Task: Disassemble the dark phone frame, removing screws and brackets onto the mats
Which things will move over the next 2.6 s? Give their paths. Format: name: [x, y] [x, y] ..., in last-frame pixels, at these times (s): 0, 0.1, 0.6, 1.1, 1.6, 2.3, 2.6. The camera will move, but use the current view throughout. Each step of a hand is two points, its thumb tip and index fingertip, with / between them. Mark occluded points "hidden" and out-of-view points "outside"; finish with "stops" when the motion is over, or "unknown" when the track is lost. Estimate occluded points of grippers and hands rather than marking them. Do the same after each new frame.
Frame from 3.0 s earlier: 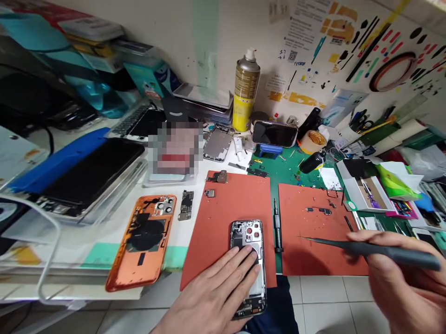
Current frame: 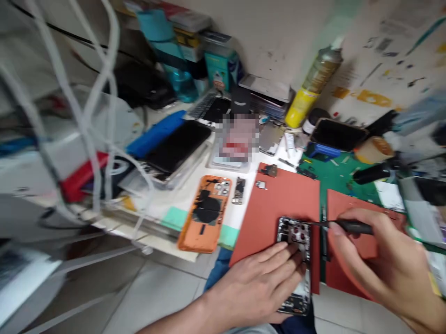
dark grey precision screwdriver: hidden [343, 225] [347, 225] [371, 224] [402, 251] [437, 304] [427, 302]
left hand: [301, 317]/[306, 268] [302, 312]/[304, 267] [302, 312]/[304, 266] [303, 306]/[311, 263] [351, 246]/[348, 254] [368, 201]/[361, 201] [367, 206]/[360, 201]

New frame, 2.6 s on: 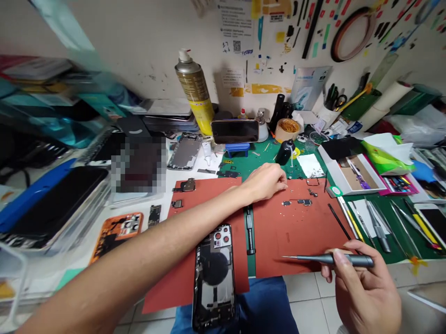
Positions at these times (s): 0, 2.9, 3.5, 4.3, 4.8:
dark grey precision screwdriver: [329, 259] hidden [323, 270] [324, 273] [317, 262]
left hand: [286, 187]/[281, 184] [287, 190]/[284, 186] [286, 186]/[283, 188] [283, 182]/[285, 188] [200, 293]/[202, 247]

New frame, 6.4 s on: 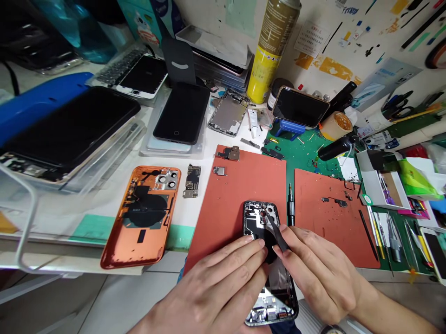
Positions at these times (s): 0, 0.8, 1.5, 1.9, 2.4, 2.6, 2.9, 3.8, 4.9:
dark grey precision screwdriver: [279, 238] hidden hidden [271, 243] [270, 243] [270, 244] [268, 245] [271, 243] [275, 238]
left hand: outside/[266, 272] [261, 301]/[265, 274] [262, 308]/[257, 291] [259, 312]/[262, 279] [249, 301]/[263, 283] [255, 312]/[264, 281] [256, 308]/[262, 284] [243, 293]/[262, 282] [246, 289]/[261, 280]

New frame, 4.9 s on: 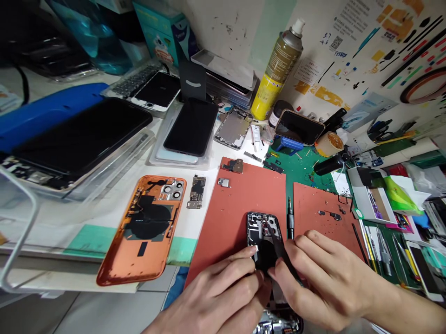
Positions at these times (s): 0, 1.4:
dark grey precision screwdriver: [281, 251] [326, 245]
left hand: [251, 305]/[266, 296] [269, 325]/[264, 283]
right hand: [287, 282]/[275, 272] [324, 248]/[338, 245]

